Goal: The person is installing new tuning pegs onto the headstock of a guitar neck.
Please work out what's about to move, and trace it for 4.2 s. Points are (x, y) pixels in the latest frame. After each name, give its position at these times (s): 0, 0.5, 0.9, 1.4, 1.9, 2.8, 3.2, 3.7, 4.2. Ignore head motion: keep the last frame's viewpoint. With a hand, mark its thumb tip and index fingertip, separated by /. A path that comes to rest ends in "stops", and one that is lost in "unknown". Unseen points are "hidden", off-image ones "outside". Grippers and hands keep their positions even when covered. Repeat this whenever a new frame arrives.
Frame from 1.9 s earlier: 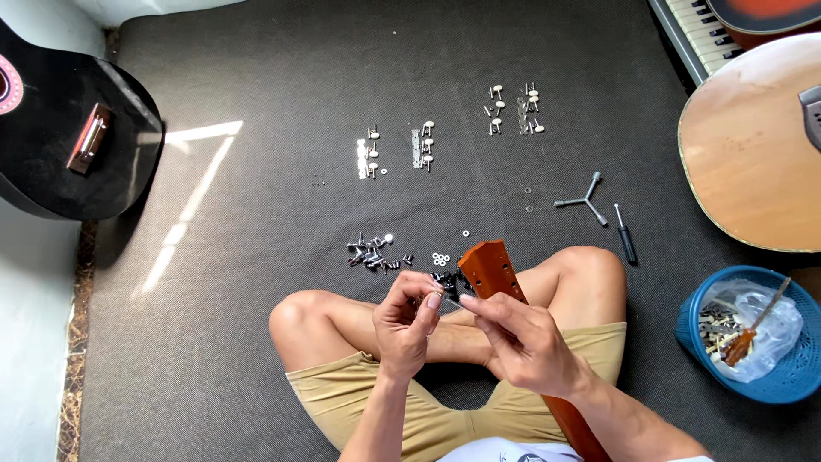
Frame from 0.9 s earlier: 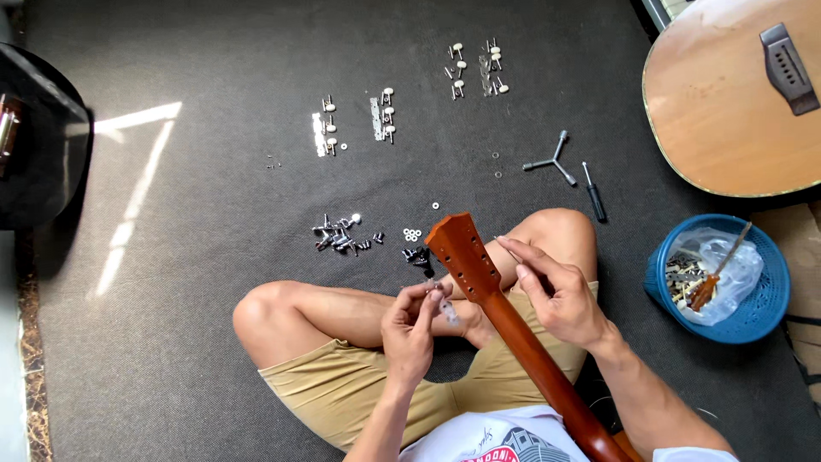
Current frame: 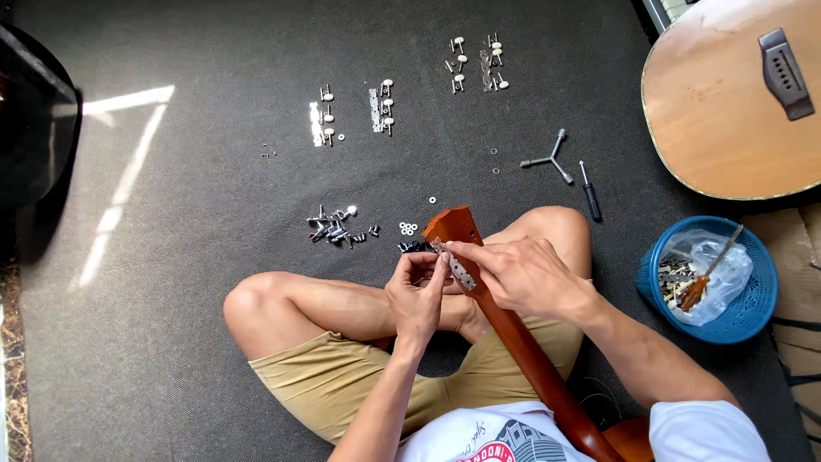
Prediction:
reddish-brown guitar: (526, 349) (518, 347) (516, 348) (500, 354) (497, 373) (516, 371) (507, 367) (499, 368) (495, 368)
left hand: (443, 256)/(437, 256) (445, 256)/(437, 257) (446, 256)/(438, 257) (446, 257)/(432, 258) (444, 258)/(433, 244) (441, 256)/(437, 243) (441, 255)/(434, 245) (441, 256)/(434, 245) (441, 259)/(405, 230)
right hand: (488, 265)/(451, 247) (485, 262)/(450, 244) (483, 263)/(446, 246) (478, 261)/(456, 252) (464, 253)/(457, 260) (470, 268)/(468, 260) (474, 276)/(466, 265) (463, 272)/(466, 270) (465, 272)/(472, 270)

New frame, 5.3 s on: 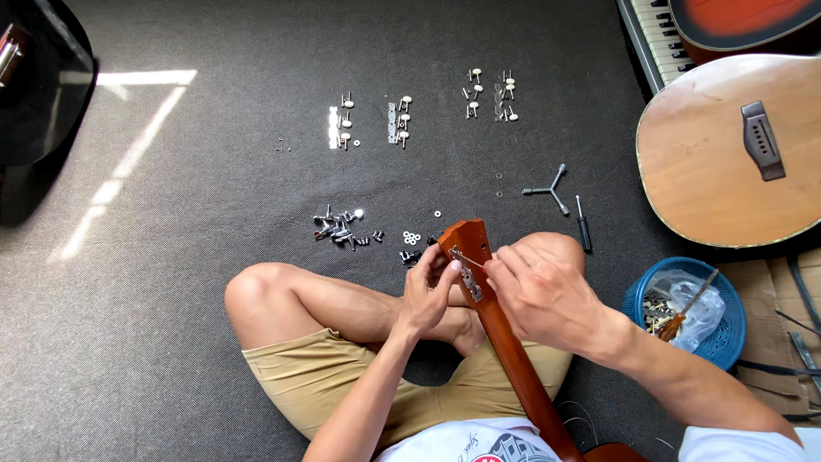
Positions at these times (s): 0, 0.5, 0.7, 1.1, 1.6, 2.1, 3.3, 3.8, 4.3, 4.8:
right hand: (489, 281)/(495, 274) (495, 274)/(500, 272) (517, 278)/(506, 267) (497, 282)/(490, 275) (500, 284)/(485, 272) (498, 289)/(491, 280) (504, 287)/(490, 276) (503, 279)/(494, 271) (499, 278)/(488, 263) (498, 284)/(495, 278)

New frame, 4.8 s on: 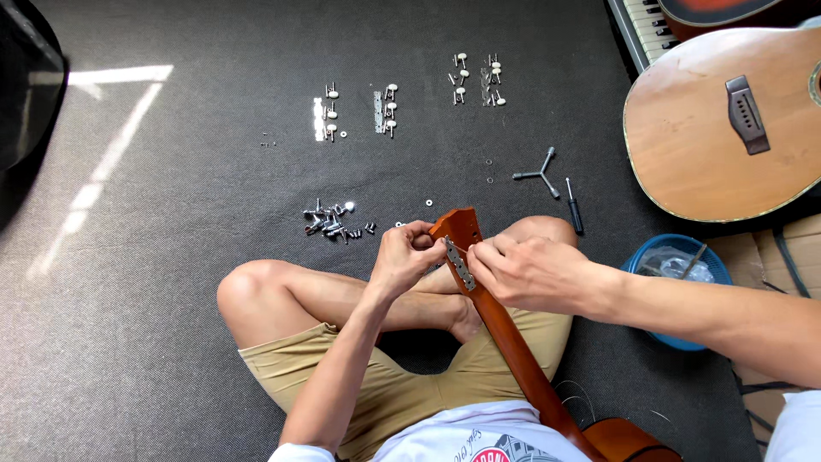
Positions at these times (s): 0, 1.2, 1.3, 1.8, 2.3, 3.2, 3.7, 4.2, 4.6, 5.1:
reddish-brown guitar: (513, 348) (524, 350) (524, 350) (523, 306) stops
small red-handled screwdriver: (470, 254) (486, 238) (507, 191) (491, 147) (451, 100) (535, 230) (504, 333) (490, 316) stops
tiny silver screw: hidden hidden hidden hidden hidden hidden (485, 332) (456, 312) stops
left hand: (442, 245)/(443, 237) (446, 242)/(446, 231) (438, 237)/(441, 227) (412, 243)/(416, 240) (405, 222)/(411, 224) (416, 248)/(418, 261) (476, 335)/(480, 335) (452, 313)/(454, 315) stops
right hand: (492, 267)/(489, 262) (505, 243)/(503, 241) (524, 196)/(518, 188) (484, 149)/(482, 151) (454, 101)/(448, 97) (521, 229)/(523, 226) (499, 331)/(497, 331) (510, 331)/(488, 306) (503, 329)/(478, 312) (506, 327)/(477, 309)

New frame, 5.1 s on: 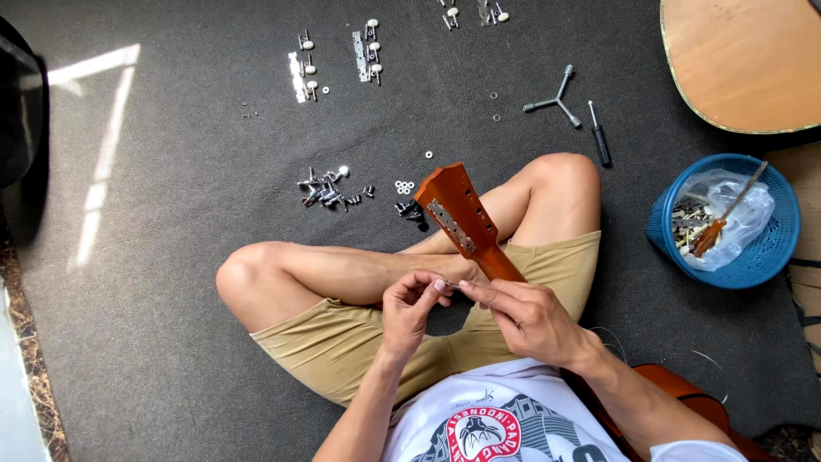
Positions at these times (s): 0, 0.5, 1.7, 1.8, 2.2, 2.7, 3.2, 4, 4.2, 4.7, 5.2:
reddish-brown guitar: (505, 272) (505, 272) (559, 354) (557, 353) (544, 353) (532, 348) stops
small red-handled screwdriver: (467, 289) (468, 289) (484, 261) (482, 261) (479, 259) (480, 257) (480, 260) (469, 261) (469, 262) (468, 265) (486, 274)
tiny silver screw: (448, 282) (452, 282) hidden hidden hidden (465, 252) (463, 254) (456, 255) stops
left hand: (442, 281)/(443, 283) (450, 285)/(451, 285) (469, 245)/(453, 218) (467, 244)/(453, 219) (466, 247)/(453, 218) (466, 258)/(448, 220) stops
right hand: (488, 301)/(453, 287) (486, 304)/(451, 287) (503, 279)/(472, 254) (502, 278)/(471, 255) (501, 279)/(466, 255) (503, 276)/(495, 269) (507, 283)/(497, 274) (489, 276)/(480, 277) (478, 276)/(475, 280) (477, 271)/(471, 276) (493, 287)/(496, 278)

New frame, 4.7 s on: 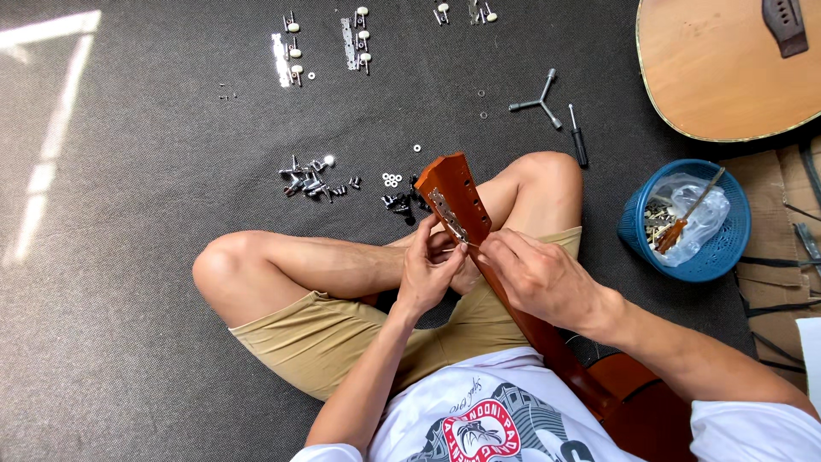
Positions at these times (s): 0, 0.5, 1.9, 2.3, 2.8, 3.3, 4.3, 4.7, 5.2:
small red-handled screwdriver: (481, 249) (497, 260) (488, 258) (498, 258) (498, 258) (496, 253) (490, 255) (496, 257) (488, 257)
right hand: (490, 255)/(484, 260) (504, 272)/(505, 264) (513, 284)/(500, 271) (523, 277)/(515, 267) (507, 277)/(508, 267) (504, 265)/(508, 262) (515, 275)/(504, 263) (506, 265)/(510, 267) (514, 280)/(500, 267)

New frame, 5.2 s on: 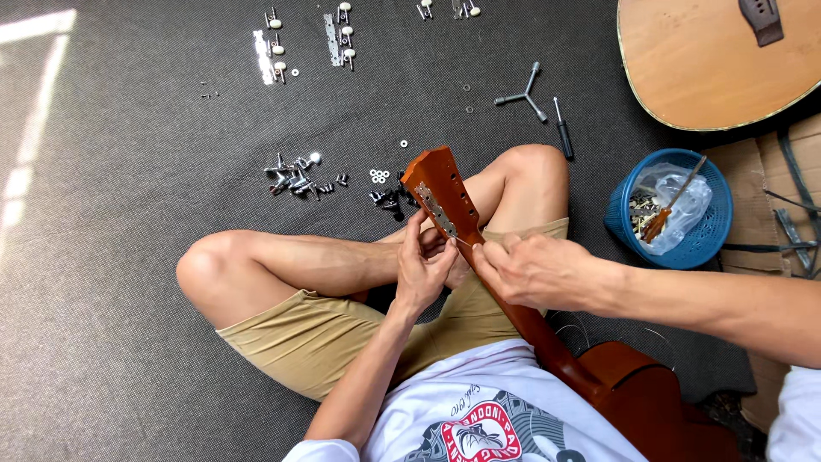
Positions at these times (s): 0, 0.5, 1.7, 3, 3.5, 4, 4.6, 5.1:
reddish-brown guitar: (525, 317) (526, 318) (537, 333) (509, 300) stops
small red-handled screwdriver: (476, 249) (480, 247) (474, 243) (448, 198) stops
left hand: (452, 242)/(433, 203) (453, 240)/(433, 203) (452, 239)/(432, 203) (417, 190)/(410, 179) (414, 192)/(410, 181) (415, 190)/(409, 183) (417, 193)/(409, 182) (420, 195)/(409, 185)
right hand: (503, 271)/(488, 259) (490, 261)/(487, 255) (481, 248)/(474, 250) (465, 213)/(452, 202) (470, 212)/(463, 209) (472, 215)/(459, 202) (474, 217)/(462, 205) (474, 207)/(455, 191)

